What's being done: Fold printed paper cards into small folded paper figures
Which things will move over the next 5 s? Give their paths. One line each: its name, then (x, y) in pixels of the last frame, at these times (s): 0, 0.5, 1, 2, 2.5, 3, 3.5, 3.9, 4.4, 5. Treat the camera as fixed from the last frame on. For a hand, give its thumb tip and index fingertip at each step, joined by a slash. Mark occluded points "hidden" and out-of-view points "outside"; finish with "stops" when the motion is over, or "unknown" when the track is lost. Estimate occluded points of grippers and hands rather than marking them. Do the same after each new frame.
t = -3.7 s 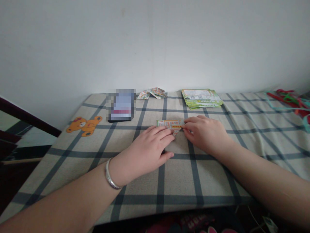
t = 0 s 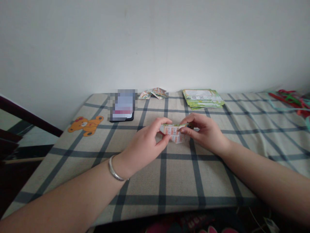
left hand: (168, 135)/(171, 125) (162, 129)/(166, 120) (169, 141)/(174, 141) (167, 141)/(172, 132) (169, 144)/(177, 137) (170, 145)/(177, 138) (170, 146)/(177, 138) (170, 147)/(177, 137) (170, 146)/(177, 136) (170, 147)/(176, 135)
right hand: (181, 130)/(181, 128) (181, 134)/(181, 127) (184, 128)/(180, 128) (191, 133)/(178, 134) (186, 131)/(182, 133) (180, 127)/(179, 128) (182, 129)/(180, 130) (184, 129)/(177, 129) (183, 128)/(179, 129) (182, 129)/(177, 129)

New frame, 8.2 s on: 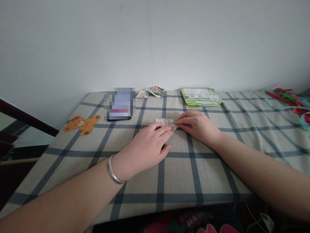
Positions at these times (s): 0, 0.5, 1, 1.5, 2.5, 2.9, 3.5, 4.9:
colorful printed paper leaflet: (170, 124) (170, 124) (169, 124) (170, 124) (170, 125) (170, 125) (172, 127) (170, 135)
left hand: (171, 145)/(175, 131) (170, 146)/(173, 132) (170, 146)/(174, 132) (170, 146)/(174, 133) (167, 144)/(172, 140) (168, 142)/(174, 136) (164, 138)/(170, 135) (162, 136)/(167, 138)
right hand: (178, 126)/(174, 126) (180, 133)/(176, 133) (179, 134)/(180, 134) (183, 129)/(185, 131) (187, 123)/(187, 121) (182, 129)/(174, 120) (182, 128)/(176, 125) (175, 135)/(172, 133)

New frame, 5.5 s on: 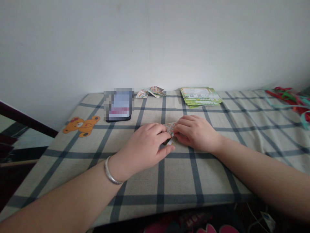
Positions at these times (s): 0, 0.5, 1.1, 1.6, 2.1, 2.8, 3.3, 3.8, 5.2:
left hand: (173, 147)/(171, 140) (168, 143)/(169, 139) (166, 140)/(165, 141) (167, 139)/(166, 139) (166, 137)/(165, 137) (166, 134)/(167, 132) (165, 137)/(169, 136) (163, 139)/(169, 137) (157, 137)/(161, 138)
right hand: (176, 135)/(176, 134) (175, 138)/(175, 137) (177, 138)/(173, 136) (177, 134)/(175, 134) (174, 133)/(175, 135) (170, 131)/(175, 132) (171, 129)/(175, 130) (176, 133)/(171, 133) (192, 131)/(185, 135)

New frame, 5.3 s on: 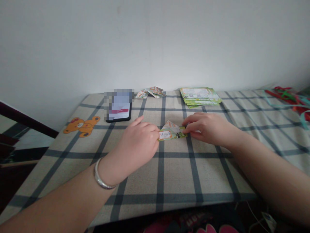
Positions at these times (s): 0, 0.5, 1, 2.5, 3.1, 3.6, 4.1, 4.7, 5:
left hand: (156, 137)/(161, 138) (157, 136)/(158, 139) (160, 137)/(160, 133) (162, 137)/(168, 125) (163, 133)/(166, 121) (162, 130)/(165, 122) (165, 133)/(171, 132) (161, 135)/(167, 136) (162, 135)/(168, 137)
right hand: (192, 131)/(184, 135) (192, 133)/(186, 136) (182, 131)/(180, 128) (178, 129)/(180, 129) (177, 130)/(174, 123) (178, 130)/(178, 130) (178, 131)/(178, 130) (178, 136)/(174, 134) (179, 135)/(172, 133)

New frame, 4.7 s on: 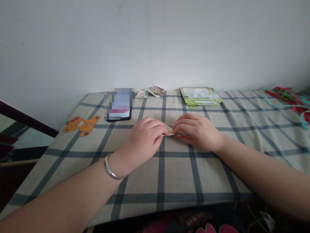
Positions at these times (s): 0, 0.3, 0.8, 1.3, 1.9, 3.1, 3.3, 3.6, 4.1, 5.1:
left hand: (162, 134)/(168, 136) (163, 134)/(168, 137) (159, 132)/(166, 137) (160, 137)/(168, 138) (164, 140)/(168, 142) (173, 146)/(170, 141) (173, 150)/(170, 141) (170, 142)/(170, 141) (168, 138)/(169, 139) (167, 133)/(163, 136)
right hand: (178, 135)/(174, 134) (179, 134)/(173, 132) (178, 136)/(174, 135) (177, 140)/(174, 138) (176, 141)/(179, 139) (176, 143)/(176, 140) (176, 144)/(177, 140) (175, 143)/(176, 139) (176, 136)/(176, 137) (175, 133)/(177, 134)

